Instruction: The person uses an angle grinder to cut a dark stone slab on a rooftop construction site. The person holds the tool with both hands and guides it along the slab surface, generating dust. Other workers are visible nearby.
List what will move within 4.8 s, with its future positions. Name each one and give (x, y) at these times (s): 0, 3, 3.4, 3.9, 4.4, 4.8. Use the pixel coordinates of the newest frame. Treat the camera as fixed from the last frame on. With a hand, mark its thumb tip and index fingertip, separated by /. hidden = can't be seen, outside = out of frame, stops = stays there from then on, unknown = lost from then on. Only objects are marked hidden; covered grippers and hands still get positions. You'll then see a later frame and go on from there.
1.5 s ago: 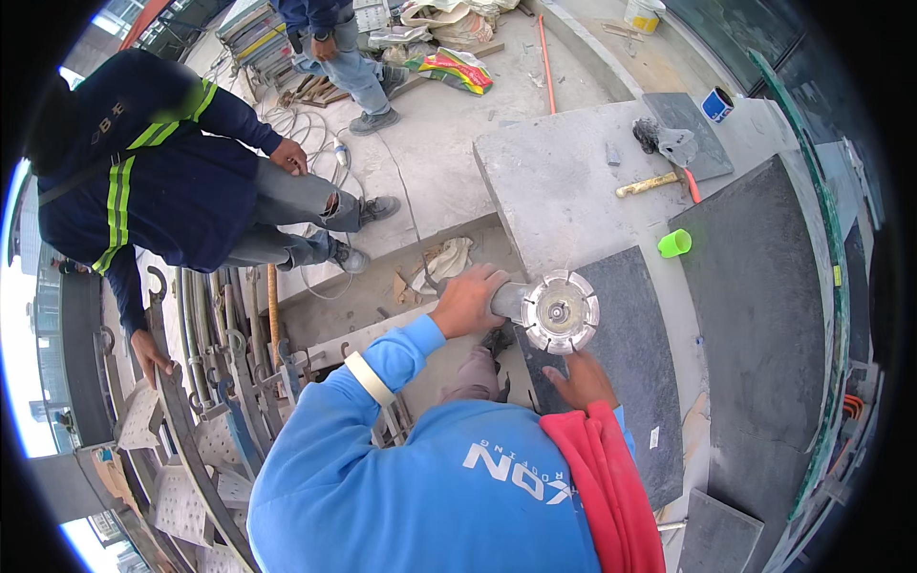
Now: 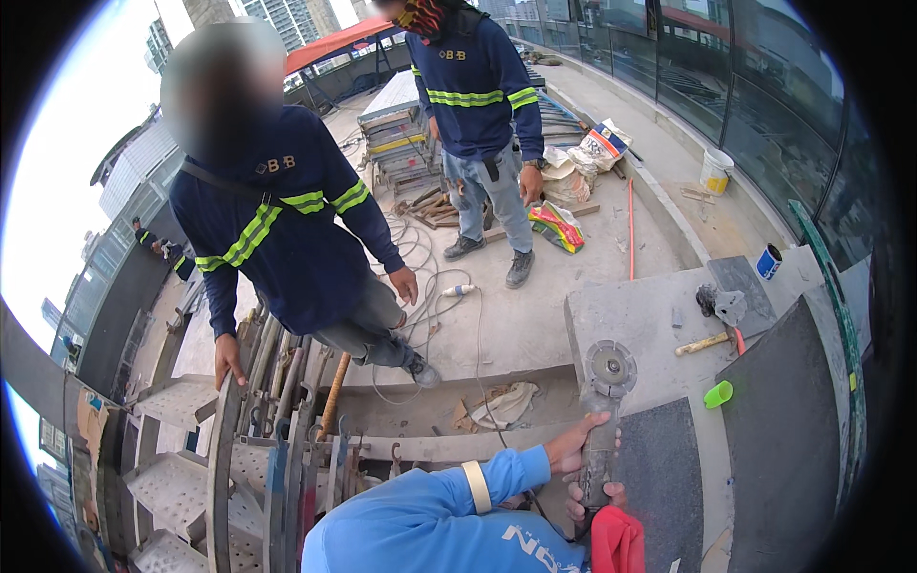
power cord with white plug: (502, 437) (443, 510) (537, 521) outside outside outside
left hand: (606, 411)/(617, 421) outside outside unknown

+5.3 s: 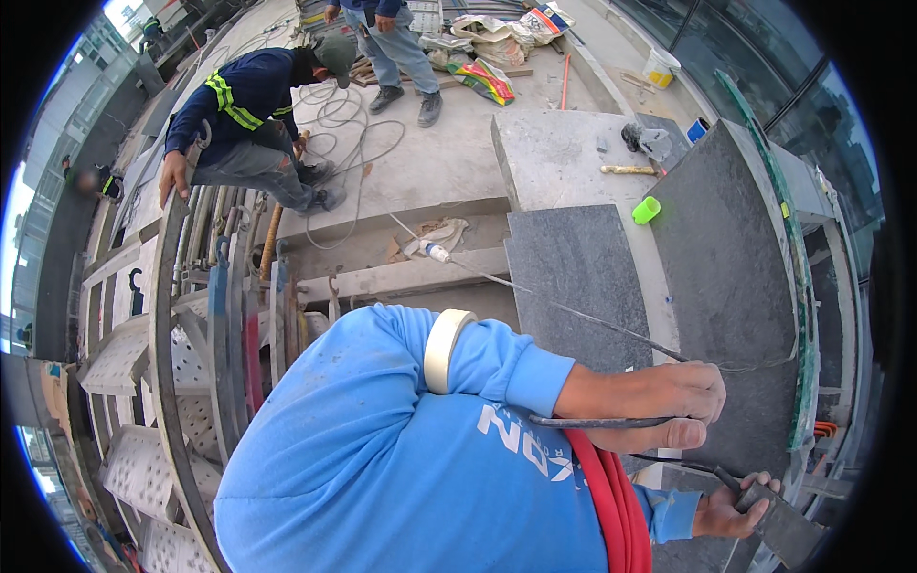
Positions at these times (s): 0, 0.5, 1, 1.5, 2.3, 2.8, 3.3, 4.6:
angle grinder: (784, 527) (772, 536) (762, 540) outside (741, 521) (647, 324) (569, 272) (577, 257)
power cord with white plug: (616, 329) (606, 276) (588, 262) (634, 484) (506, 369) (453, 213) stops
left hand: (689, 444)/(674, 435) (662, 411)/(661, 408) (634, 320)/(626, 353) (729, 490)/(713, 507) (491, 301)/(499, 282) (629, 291)/(644, 326) (560, 237)/(582, 256) (566, 226)/(586, 240)
right hand: (763, 502)/(779, 484) (761, 517)/(777, 499) (765, 536)/(768, 523) (727, 562)/(742, 542) (709, 523)/(726, 499) (606, 375)/(623, 362) (558, 319)/(577, 314) (565, 300)/(584, 298)

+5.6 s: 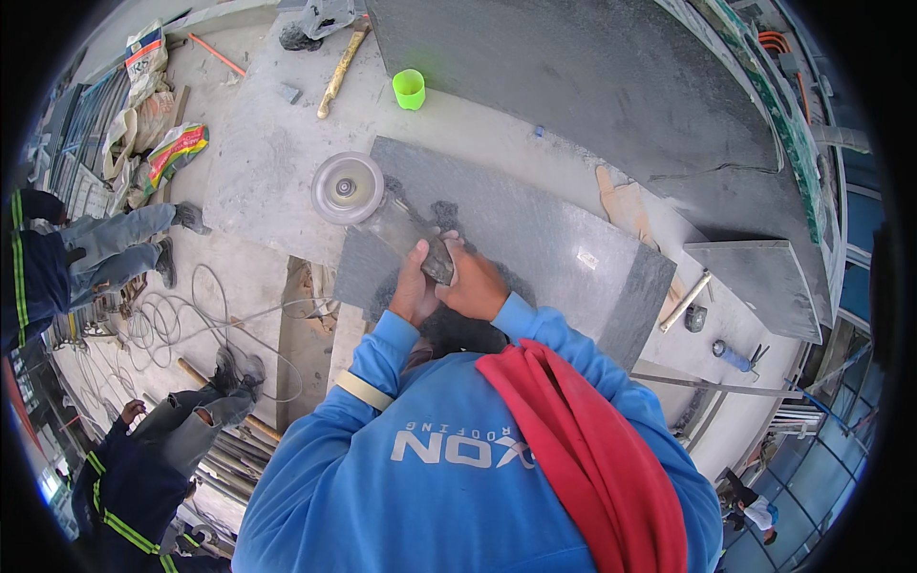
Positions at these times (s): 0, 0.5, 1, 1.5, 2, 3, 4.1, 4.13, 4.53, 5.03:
angle grinder: (390, 222) (404, 228) (422, 238) (441, 241) (387, 192) (388, 166) stops
left hand: (420, 239)/(442, 231) (435, 236)/(449, 235) (448, 250)/(463, 249) (466, 255)/(477, 254) (388, 184)/(406, 186) (390, 161)/(403, 164) (394, 167)/(414, 170) (393, 167)/(413, 170) (389, 158)/(409, 160) (392, 158)/(410, 161)
right hand: (444, 287)/(450, 242) (460, 283)/(465, 239) (474, 294)/(479, 255) (493, 298)/(495, 268) (444, 241)/(445, 189) (442, 207)/(416, 156) (452, 212)/(424, 161) (451, 212)/(423, 162) (448, 205)/(421, 159) (455, 202)/(426, 158)

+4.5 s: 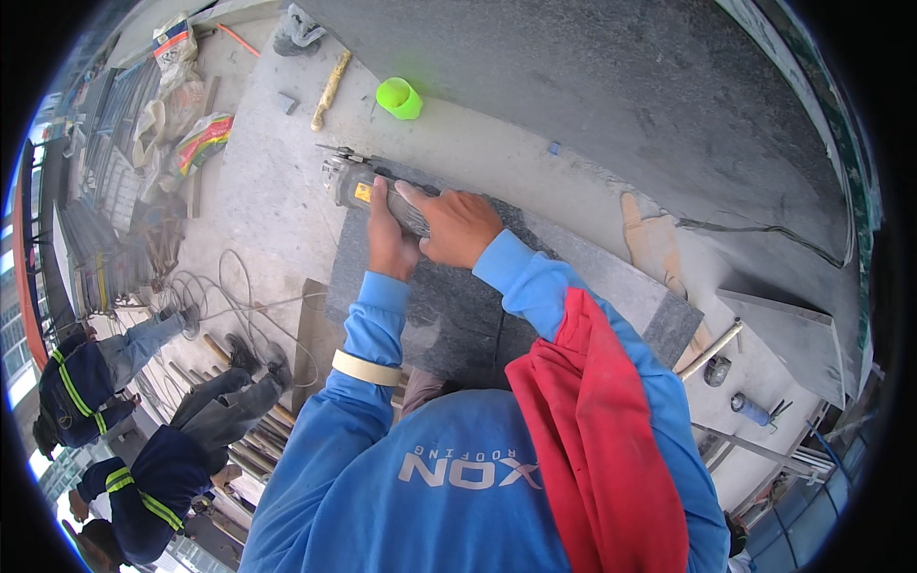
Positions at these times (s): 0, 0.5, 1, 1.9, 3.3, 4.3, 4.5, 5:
angle grinder: (372, 192) (379, 194) (396, 199) (397, 201) (382, 195) (394, 200) (392, 198) (413, 207)
left hand: (377, 181)/(401, 181) (379, 181)/(403, 181) (399, 188)/(425, 188) (400, 189)/(424, 190) (381, 181)/(409, 180) (398, 188)/(424, 189) (406, 214)/(401, 217) (459, 226)/(471, 193)
right hand: (434, 239)/(407, 184) (441, 236)/(413, 184) (462, 248)/(432, 190) (464, 250)/(436, 195) (439, 237)/(412, 182) (460, 247)/(432, 192) (445, 242)/(416, 187) (482, 260)/(478, 237)

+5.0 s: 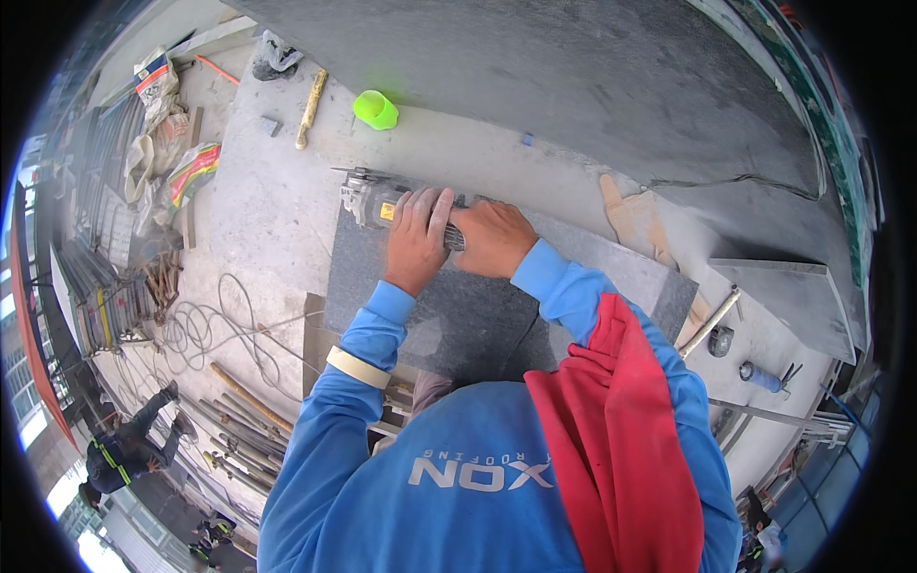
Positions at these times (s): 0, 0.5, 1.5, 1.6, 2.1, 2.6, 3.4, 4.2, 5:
angle grinder: (397, 209) (391, 207) (403, 209) (403, 209) (380, 201) (403, 209) (374, 199) (407, 209) (420, 211)
left hand: (443, 224)/(450, 190) (439, 220)/(444, 191) (455, 226)/(454, 196) (456, 226)/(455, 196) (428, 217)/(429, 189) (454, 226)/(459, 195) (422, 216)/(422, 185) (457, 226)/(465, 196) (471, 231)/(480, 201)
right hand: (468, 253)/(462, 232) (461, 251)/(456, 225) (473, 254)/(463, 225) (473, 252)/(464, 223) (447, 242)/(443, 222) (475, 253)/(472, 230) (439, 239)/(433, 216) (480, 253)/(477, 231) (492, 255)/(490, 233)

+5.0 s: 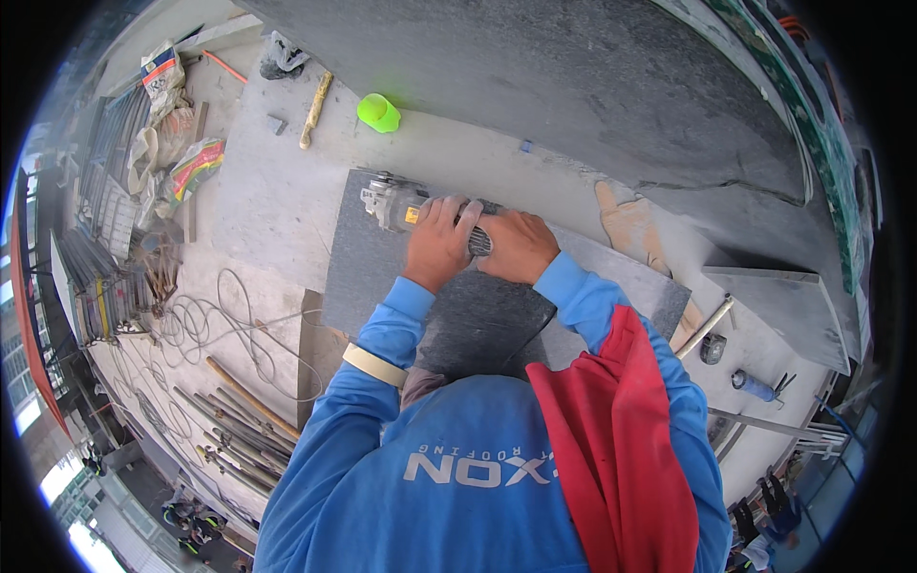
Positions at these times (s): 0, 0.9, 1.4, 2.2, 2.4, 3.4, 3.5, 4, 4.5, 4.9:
angle grinder: (418, 212) (418, 212) (398, 206) (426, 213) (409, 209) (426, 214) (418, 212) (394, 202) (432, 217) (405, 207)
left hand: (467, 233)/(477, 204) (465, 231)/(474, 203) (444, 223)/(451, 195) (474, 233)/(485, 204) (455, 226)/(466, 197) (474, 233)/(486, 205) (465, 230)/(476, 201) (438, 221)/(446, 190) (478, 244)/(488, 208) (449, 226)/(457, 195)
right hand: (487, 257)/(486, 235) (483, 257)/(483, 233) (464, 248)/(462, 228) (493, 258)/(492, 235) (475, 252)/(474, 231) (495, 259)/(492, 235) (485, 256)/(482, 232) (456, 241)/(449, 217) (499, 262)/(494, 236) (473, 248)/(463, 224)

